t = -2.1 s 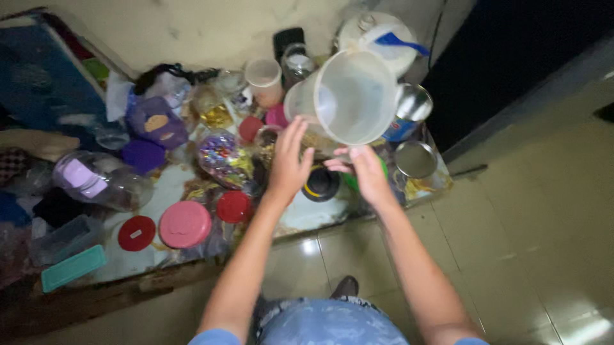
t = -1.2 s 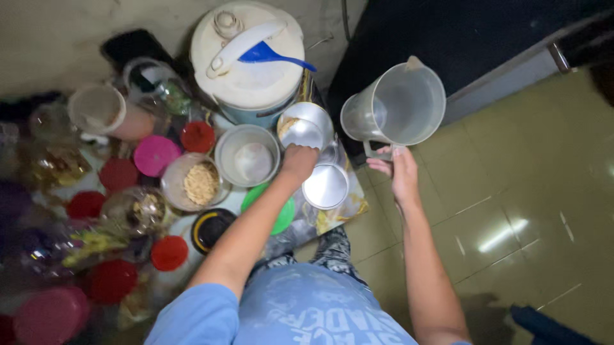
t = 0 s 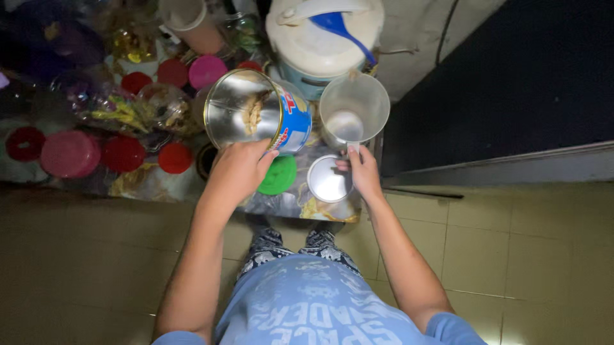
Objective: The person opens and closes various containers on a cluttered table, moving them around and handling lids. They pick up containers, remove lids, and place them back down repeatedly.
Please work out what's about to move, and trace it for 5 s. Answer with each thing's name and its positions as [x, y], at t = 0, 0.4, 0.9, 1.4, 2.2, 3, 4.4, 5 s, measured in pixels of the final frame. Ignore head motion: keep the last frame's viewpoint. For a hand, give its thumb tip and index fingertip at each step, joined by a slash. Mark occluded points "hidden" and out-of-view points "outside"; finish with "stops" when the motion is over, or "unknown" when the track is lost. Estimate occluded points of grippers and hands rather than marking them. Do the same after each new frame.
blue wafer tin can: [257, 113] [66, 143] outside outside [54, 101] [34, 94] stops
round silver tin lid: [330, 178] [330, 178] [330, 178] [330, 178] [330, 178] [327, 173] [92, 176] [79, 165]
large light pink lid: [70, 153] [70, 153] [70, 153] [70, 153] [70, 153] [70, 153] [19, 161] outside
left hand: [277, 152]/[271, 151] [126, 180]/[125, 179] outside outside [71, 126]/[78, 122] [134, 153]/[111, 121] [49, 171]/[29, 151] outside
right hand: [351, 148]/[345, 148] [329, 151]/[344, 154] [66, 185]/[72, 180] [61, 164]/[70, 163] [121, 173]/[135, 166] [318, 185]/[312, 186] [129, 189]/[131, 200] [108, 183]/[109, 190]

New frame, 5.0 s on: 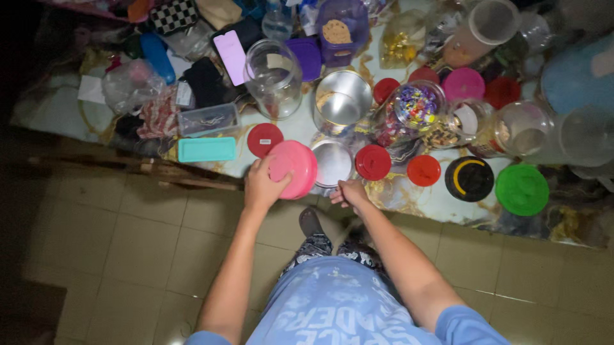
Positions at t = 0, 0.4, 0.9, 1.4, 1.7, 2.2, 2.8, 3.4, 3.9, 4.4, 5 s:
large light pink lid: [293, 170] [366, 188] [494, 211] [548, 216] [581, 215] stops
translucent white plastic tub: [580, 137] [580, 137] [580, 137] [580, 137] [580, 137] [597, 145] outside [459, 89] [422, 93] [573, 169] [572, 211]
empty clear jar: [273, 77] [273, 77] [273, 77] [273, 77] [273, 77] [273, 77] [273, 77] [279, 76] [310, 15] outside outside
left hand: [290, 175]/[275, 157] [369, 197]/[363, 171] [500, 226]/[509, 201] [539, 230]/[551, 209] [511, 218]/[519, 194] [479, 209]/[480, 187] [356, 154]/[354, 137] [283, 102]/[283, 90] [332, 79]/[332, 63] outside outside
right hand: [339, 182]/[338, 189] [397, 179]/[385, 180] [502, 221]/[504, 211] [568, 232]/[572, 231] [585, 227]/[610, 223] [572, 172]/[584, 172] [580, 183]/[594, 186] [425, 137]/[438, 129] [410, 140]/[422, 129] [530, 200]/[551, 192] [549, 240]/[565, 233]

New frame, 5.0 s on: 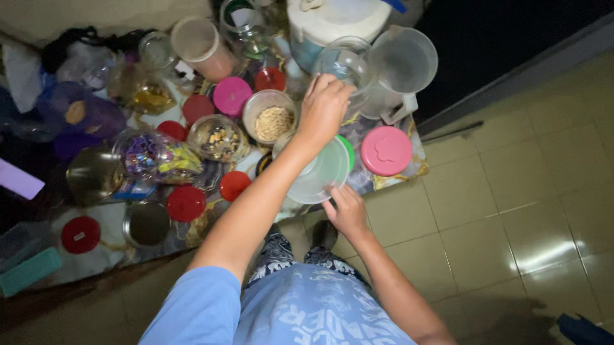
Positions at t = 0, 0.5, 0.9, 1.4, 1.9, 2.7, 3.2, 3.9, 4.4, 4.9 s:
translucent white plastic tub: [313, 169] [326, 177] [293, 174] [107, 237] [41, 216] [35, 195] stops
empty clear jar: [344, 72] [341, 81] [335, 96] stops
red lid with white sticker: [81, 235] [81, 235] [81, 235] [81, 235] [81, 235] [81, 235] [95, 228] [262, 201] [368, 180] [377, 185]
left hand: [345, 103]/[353, 88] [343, 103]/[348, 92] [272, 162]/[267, 141] [105, 248]/[94, 231] [36, 236]/[24, 223] [34, 226]/[9, 228] [124, 235]/[85, 219] [271, 221]/[255, 186] [326, 201]/[339, 156] [349, 191]/[353, 156]
right hand: [324, 199]/[327, 188] [336, 210]/[339, 201] [310, 209]/[313, 201] [141, 249]/[136, 236] [78, 266]/[72, 246] [175, 250]/[176, 233] [268, 229]/[274, 214] [302, 200]/[299, 190] [376, 187]/[375, 177] [386, 195]/[384, 185]

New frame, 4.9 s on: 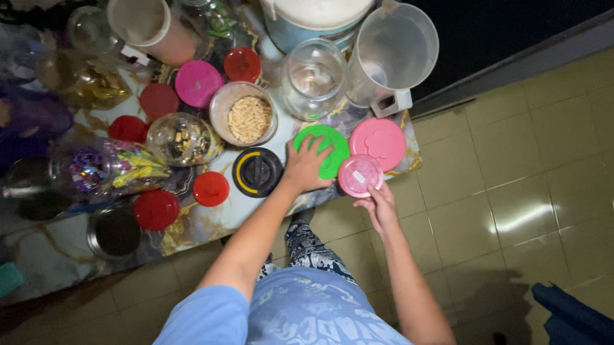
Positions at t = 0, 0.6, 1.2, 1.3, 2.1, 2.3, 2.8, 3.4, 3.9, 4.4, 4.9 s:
red lid with white sticker: [360, 175] [314, 156] [319, 154] stops
green round lid: [320, 151] [244, 200] [105, 247] [71, 261] [50, 263] [45, 264] stops
clear tub of pale snacks: [244, 114] [244, 114] [244, 114] [244, 114] [244, 114] [244, 114] [244, 114] [244, 114] [235, 119] [184, 98] outside
left hand: [331, 184]/[333, 145] [264, 225]/[241, 186] [126, 259]/[77, 248] [93, 269]/[47, 264] [84, 276]/[56, 264] [99, 266]/[75, 253] [150, 233]/[135, 221] [184, 186]/[163, 159] [183, 187]/[166, 156] [138, 207]/[99, 182] outside
right hand: [370, 185]/[368, 173] [322, 163]/[320, 159] [223, 213]/[220, 203] [191, 224]/[187, 214] [192, 248]/[187, 239] [210, 239]/[205, 229] [262, 187]/[260, 178] [254, 153]/[254, 131] [246, 154]/[254, 139] [192, 152]/[203, 138] outside

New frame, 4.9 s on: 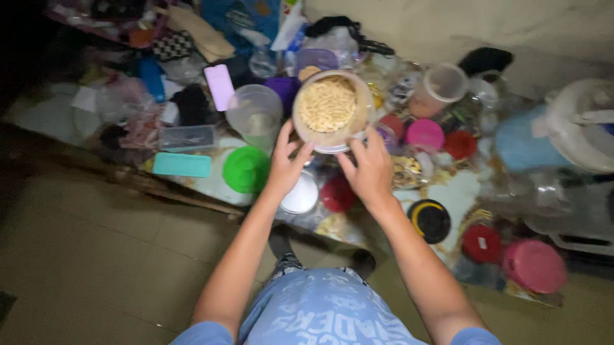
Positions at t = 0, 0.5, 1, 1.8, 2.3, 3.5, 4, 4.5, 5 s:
translucent white plastic tub: [255, 114] [251, 115] [280, 83] [537, 180] [505, 190] [480, 182] stops
green round lid: [247, 170] [247, 170] [247, 170] [247, 170] [247, 170] [247, 170] [258, 172] [264, 176] [382, 217]
clear tub of pale snacks: [333, 110] [173, 122] [223, 140] [280, 127] [277, 118] stops
black lid with yellow arc: [429, 221] [429, 221] [429, 221] [429, 221] [429, 221] [429, 221] [429, 221] [437, 222] [442, 226]
left hand: [311, 146]/[295, 119] [172, 154]/[162, 139] [218, 167]/[206, 154] [265, 135]/[246, 129] [426, 183]/[437, 157] [296, 187]/[291, 180] [280, 194]/[259, 158] [283, 193]/[266, 168] [394, 245]/[391, 209]
right hand: [339, 156]/[350, 142] [248, 151]/[252, 127] [271, 126]/[273, 118] [503, 209]/[510, 202] [493, 216]/[496, 210] [375, 191]/[374, 185] [338, 216]/[339, 209] [424, 233]/[443, 224] [425, 240]/[447, 210]

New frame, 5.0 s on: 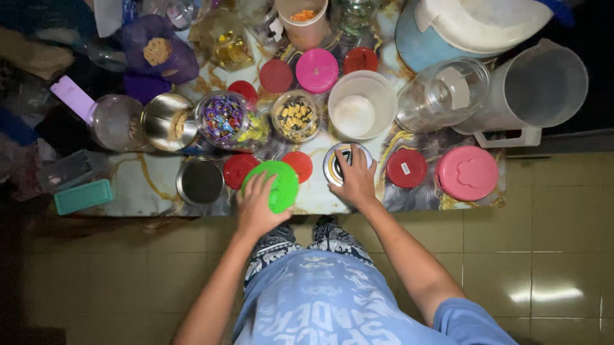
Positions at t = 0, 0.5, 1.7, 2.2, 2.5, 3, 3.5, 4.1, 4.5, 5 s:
green round lid: [272, 186] [354, 179] [346, 176] stops
black lid with yellow arc: [347, 165] [399, 185] [162, 193] [162, 189] [158, 189] [147, 184] stops
jar of brown and yellow snacks: [296, 116] [296, 116] [296, 116] [296, 116] [296, 116] [296, 116] [296, 116] [296, 116] [277, 123] [244, 78]
left hand: [289, 211]/[273, 175] [362, 212]/[366, 175] [145, 207]/[133, 204] [150, 205]/[133, 194] [152, 204]/[133, 192] [213, 203]/[204, 185] [298, 191]/[286, 165] [300, 183]/[283, 156] [294, 191]/[276, 158] [177, 196]/[168, 187]
right hand: [331, 188]/[339, 149] [379, 203]/[409, 168] [204, 224]/[196, 192] [232, 219]/[232, 191] [265, 219]/[265, 191] [334, 187]/[339, 166] [367, 193]/[365, 177] [287, 155]/[277, 127] [278, 144]/[280, 139] [245, 106]/[241, 103]

